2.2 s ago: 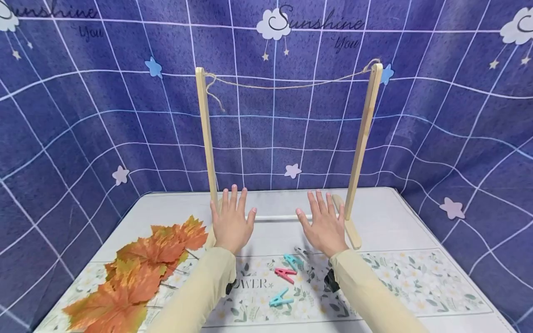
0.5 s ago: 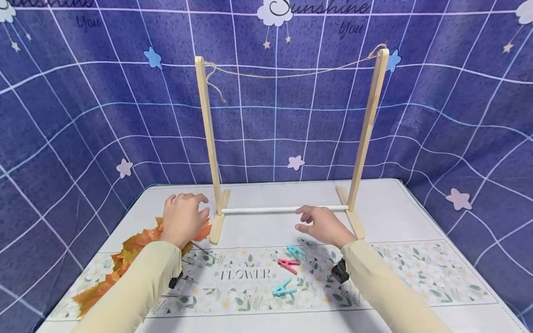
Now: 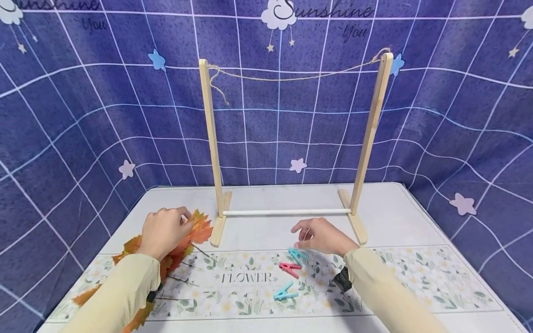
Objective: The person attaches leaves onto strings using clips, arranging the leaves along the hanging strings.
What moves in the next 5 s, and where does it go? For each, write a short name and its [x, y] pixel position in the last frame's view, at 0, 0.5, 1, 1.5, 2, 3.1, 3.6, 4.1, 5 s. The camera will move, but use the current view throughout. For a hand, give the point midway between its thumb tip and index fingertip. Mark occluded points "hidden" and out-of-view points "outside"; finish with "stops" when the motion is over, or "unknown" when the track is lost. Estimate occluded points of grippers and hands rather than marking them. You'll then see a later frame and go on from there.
orange maple leaf: [90, 298] [90, 298] [90, 298] [90, 298] [90, 298] [96, 301] [101, 300] [106, 302] [152, 297]
light blue clothespin: [285, 293] [285, 293] [285, 293] [285, 293] [285, 293] [282, 294] [275, 286] [277, 278] [275, 269]
left hand: [185, 221] [184, 244] [169, 273] [165, 292] [165, 298] [169, 296] [172, 292] [174, 288] [188, 272]
right hand: [287, 240] [288, 249] [287, 258] [283, 266] [282, 282] [283, 295] [274, 288] [271, 280] [267, 264]

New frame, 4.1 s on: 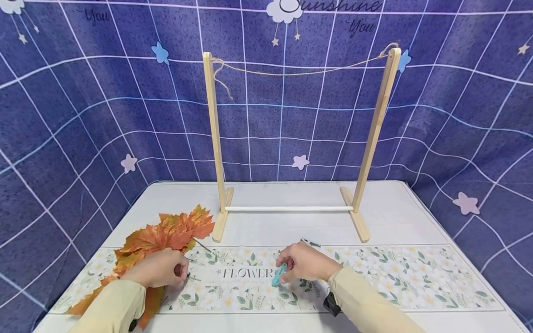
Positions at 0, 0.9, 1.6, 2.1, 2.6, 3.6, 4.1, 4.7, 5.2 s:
orange maple leaf: [112, 296] [157, 292] [188, 279] [213, 256] [234, 235] [265, 203] [264, 195] [267, 181] [265, 171]
light blue clothespin: [279, 275] [277, 266] [286, 247] [295, 236] [296, 226] [300, 178] [294, 157] [290, 139] [287, 114]
left hand: [176, 283] [191, 267] [219, 243] [234, 221] [245, 202] [259, 172] [259, 160] [263, 144] [259, 130]
right hand: [273, 276] [269, 260] [277, 243] [286, 232] [289, 221] [292, 174] [286, 153] [282, 135] [281, 108]

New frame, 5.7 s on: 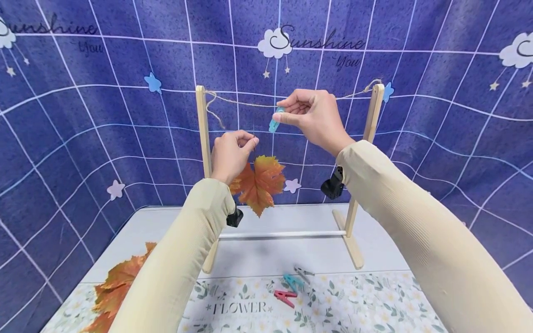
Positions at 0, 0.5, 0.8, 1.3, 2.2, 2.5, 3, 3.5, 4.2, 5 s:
orange maple leaf: [259, 184] [261, 170] [258, 164] [255, 159] [255, 158] [255, 156] [258, 155] [255, 156] [253, 156] [255, 163]
light blue clothespin: [276, 120] [263, 97] [258, 93] [249, 91] [248, 96] stops
left hand: [251, 139] [249, 125] [245, 120] stops
right hand: [271, 114] [258, 89] [253, 85] [243, 83] [241, 88] stops

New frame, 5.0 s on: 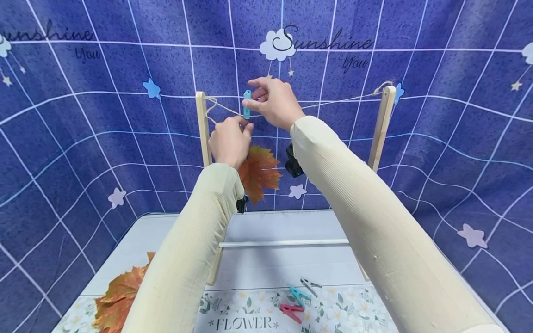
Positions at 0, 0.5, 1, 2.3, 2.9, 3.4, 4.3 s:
left hand: [245, 123] [241, 121] [239, 126] [196, 187] [176, 237] [178, 280] [181, 306]
right hand: [241, 93] [250, 89] [266, 93] [294, 175] [310, 217] [312, 253] [295, 297]

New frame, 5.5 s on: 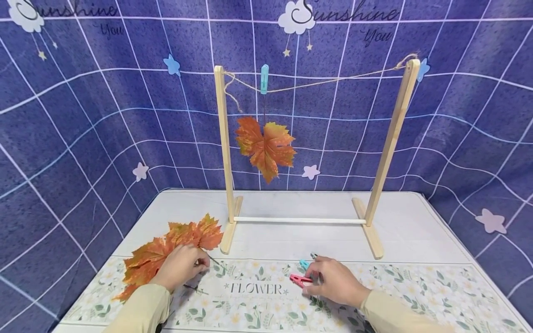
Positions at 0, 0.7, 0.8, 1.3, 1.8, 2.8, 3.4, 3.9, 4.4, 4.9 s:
orange maple leaf: [157, 253] [154, 248] [156, 247] [175, 258] [186, 258] [264, 229] [305, 212] [322, 195] [313, 182] [314, 167]
red clothespin: [301, 280] [301, 277] [302, 275] [306, 259] [310, 242] [327, 197] [342, 166] [352, 141] [344, 113] [319, 92]
left hand: [202, 269] [204, 255] [205, 252] [209, 231] [219, 211] [271, 182] [303, 163] [315, 148] [313, 135] [307, 116]
right hand: [298, 287] [298, 282] [299, 279] [301, 261] [307, 243] [325, 194] [340, 159] [348, 134] [339, 105] [313, 82]

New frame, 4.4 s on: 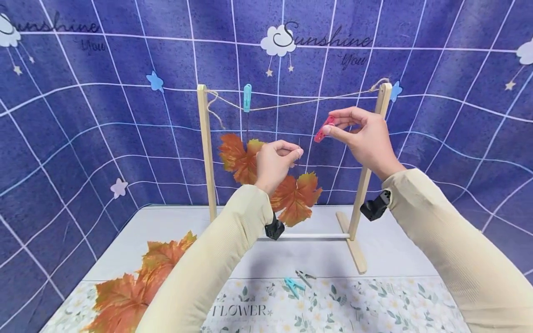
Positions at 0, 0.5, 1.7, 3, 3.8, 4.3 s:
orange maple leaf: [295, 197] [296, 182] [293, 168] [285, 163] stops
red clothespin: [323, 130] [299, 109] [288, 95] stops
left hand: [295, 150] [290, 132] [282, 118] stops
right hand: [320, 122] [294, 100] [280, 87] [280, 90] [282, 83] [280, 85]

